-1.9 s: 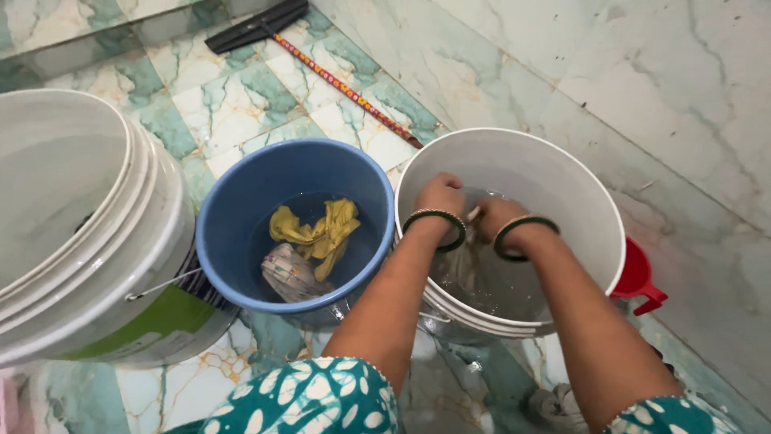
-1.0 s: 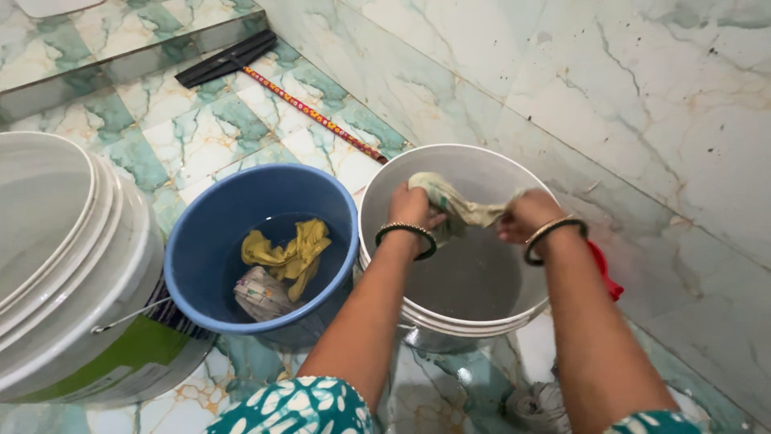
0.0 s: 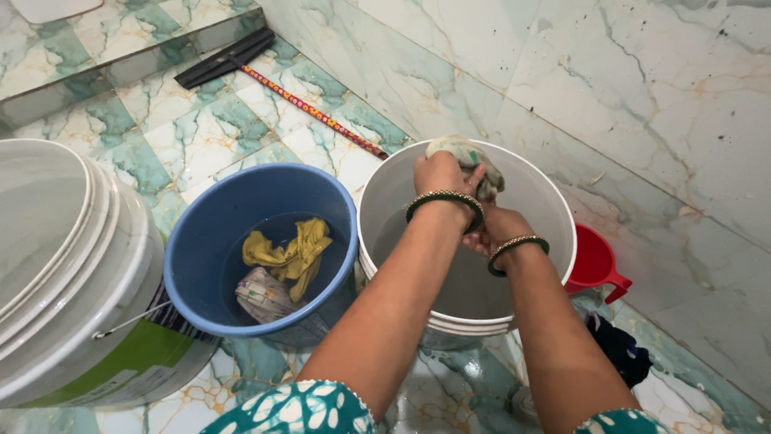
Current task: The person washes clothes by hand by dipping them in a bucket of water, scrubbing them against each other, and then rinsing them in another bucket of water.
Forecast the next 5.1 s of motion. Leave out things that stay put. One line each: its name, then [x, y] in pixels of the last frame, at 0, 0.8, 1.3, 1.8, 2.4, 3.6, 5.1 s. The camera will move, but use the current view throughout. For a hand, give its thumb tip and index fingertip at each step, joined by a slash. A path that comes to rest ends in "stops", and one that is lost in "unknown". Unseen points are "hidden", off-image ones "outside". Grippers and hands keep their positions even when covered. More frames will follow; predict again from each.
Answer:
beige cloth: [470, 165] [469, 167] [470, 173] [492, 170] [486, 198] [441, 206] [496, 166]
left hand: [448, 161]/[444, 147] [444, 159]/[454, 144] [440, 158]/[450, 142] [474, 159]/[486, 145] [438, 193]/[445, 200] [364, 169]/[400, 167] [462, 198]/[491, 210]
right hand: [471, 201]/[468, 215] [469, 215]/[468, 220] [486, 230]/[480, 235] [534, 168]/[476, 167] [524, 153]/[514, 161] [479, 164]/[418, 181] [474, 144]/[502, 127]

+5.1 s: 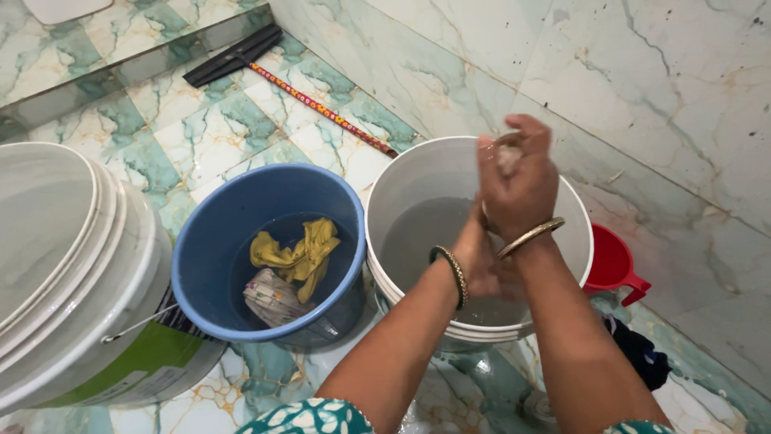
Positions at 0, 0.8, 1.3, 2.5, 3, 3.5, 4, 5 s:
beige cloth: [506, 163] [492, 183] [477, 206] [470, 221] [397, 190] [335, 205] [332, 249] [332, 249]
dark navy printed garment: [634, 352] [634, 352] [634, 352] [634, 352] [634, 352] [634, 352] [634, 352] [613, 371]
left hand: [471, 196]/[501, 208] [492, 173]/[502, 156] [484, 193]/[492, 190] [439, 142]/[454, 193] [308, 139]/[324, 136] [287, 160]/[305, 166] [414, 123]/[418, 122] [638, 317]/[626, 319]
right hand: [483, 141]/[512, 123] [507, 157]/[492, 159] [487, 181]/[470, 183] [496, 169]/[481, 201] [411, 160]/[396, 176] [330, 215]/[341, 189] [427, 174]/[418, 170] [601, 323]/[608, 323]

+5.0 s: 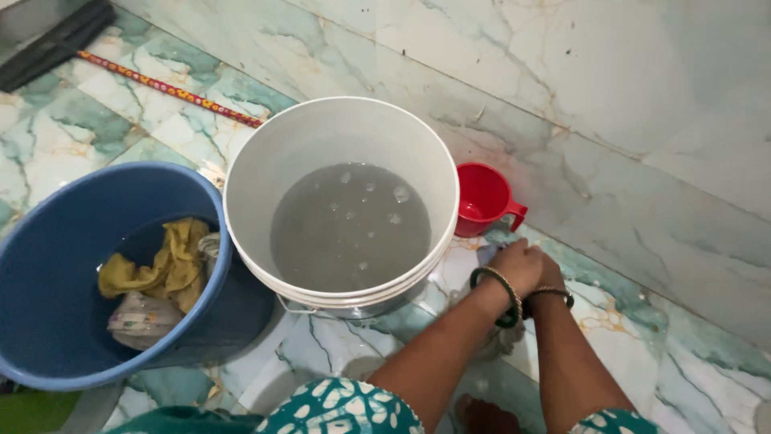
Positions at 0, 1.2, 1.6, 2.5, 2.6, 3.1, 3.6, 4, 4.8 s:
dark navy printed garment: [526, 301] [478, 95] [351, 79] [336, 169] [330, 167] [322, 171] [337, 165] [356, 173] [339, 180]
left hand: [537, 247]/[531, 250] [483, 90]/[448, 91] [355, 73]/[351, 83] [335, 131]/[349, 103] [335, 122]/[344, 97] [341, 61]/[351, 62] [297, 145]/[316, 101] [315, 115]/[316, 112] [308, 107]/[311, 105]
right hand: [516, 258]/[523, 257] [541, 97]/[532, 95] [398, 64]/[408, 37] [397, 72]/[385, 67] [393, 79]/[383, 66] [356, 82]/[371, 57] [417, 106]/[393, 102] [419, 110]/[415, 106] [401, 115]/[409, 110]

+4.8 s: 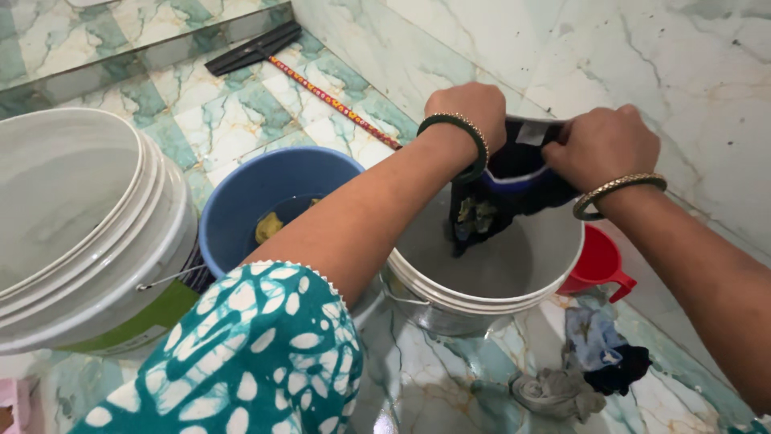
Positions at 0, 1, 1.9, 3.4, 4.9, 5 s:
dark navy printed garment: [500, 187] [445, 233] [467, 198] [457, 219] [466, 220] [459, 223]
left hand: [484, 124]/[483, 123] [464, 244]/[458, 233] [460, 226]/[459, 195] [469, 254]/[463, 224] [460, 229]/[457, 232] [457, 240]/[454, 242]
right hand: [559, 149]/[565, 147] [468, 245]/[476, 236] [472, 207]/[484, 200] [469, 228]/[481, 219] [477, 233]/[482, 234] [478, 245]/[483, 247]

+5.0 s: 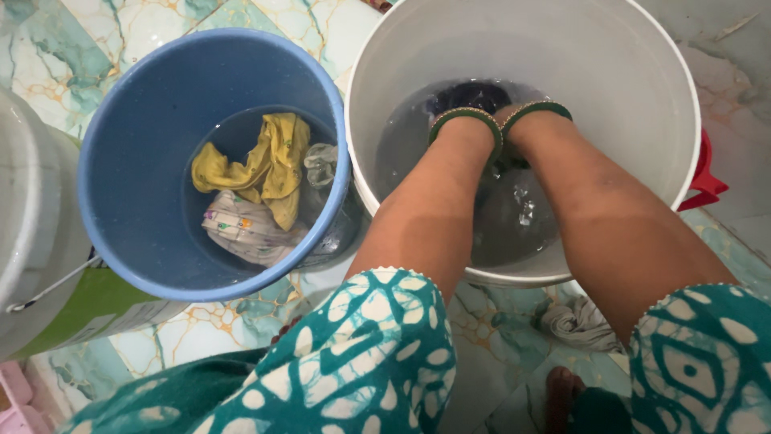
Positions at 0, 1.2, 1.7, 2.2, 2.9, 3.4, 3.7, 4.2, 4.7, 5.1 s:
dark navy printed garment: [472, 101] [495, 169] [480, 110] [505, 201] [495, 183] [499, 183] [499, 179] [488, 165] [499, 185] [505, 182]
left hand: [471, 127]/[466, 130] [485, 65]/[482, 62] [484, 132]/[479, 132] [483, 133]/[481, 134] [483, 74]/[481, 62] [477, 134]/[476, 134] [480, 94]/[483, 90] [513, 33]/[510, 12] [485, 135]/[485, 131] [490, 106]/[491, 96]
right hand: [500, 131]/[506, 131] [506, 59]/[508, 54] [507, 150]/[509, 147] [508, 157]/[511, 151] [502, 89]/[503, 87] [511, 149]/[511, 148] [505, 98]/[514, 88] [512, 26]/[519, 26] [511, 166]/[515, 146] [509, 129]/[518, 115]

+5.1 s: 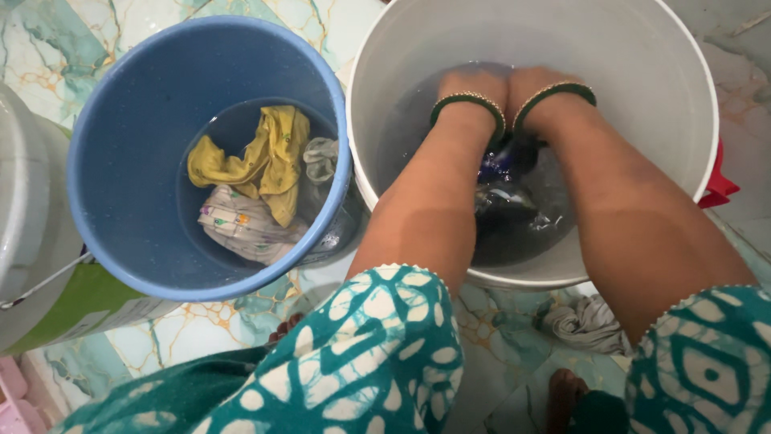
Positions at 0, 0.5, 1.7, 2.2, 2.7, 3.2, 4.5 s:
dark navy printed garment: [506, 181] [496, 156] [507, 176] [493, 83] [507, 44] [481, 110] [503, 25]
left hand: [492, 102]/[493, 92] [508, 12]/[506, 2] [480, 137]/[472, 131] outside unknown
right hand: [511, 126]/[521, 112] [551, 1]/[553, 5] [524, 142]/[528, 136] outside outside [510, 166]/[514, 163] outside

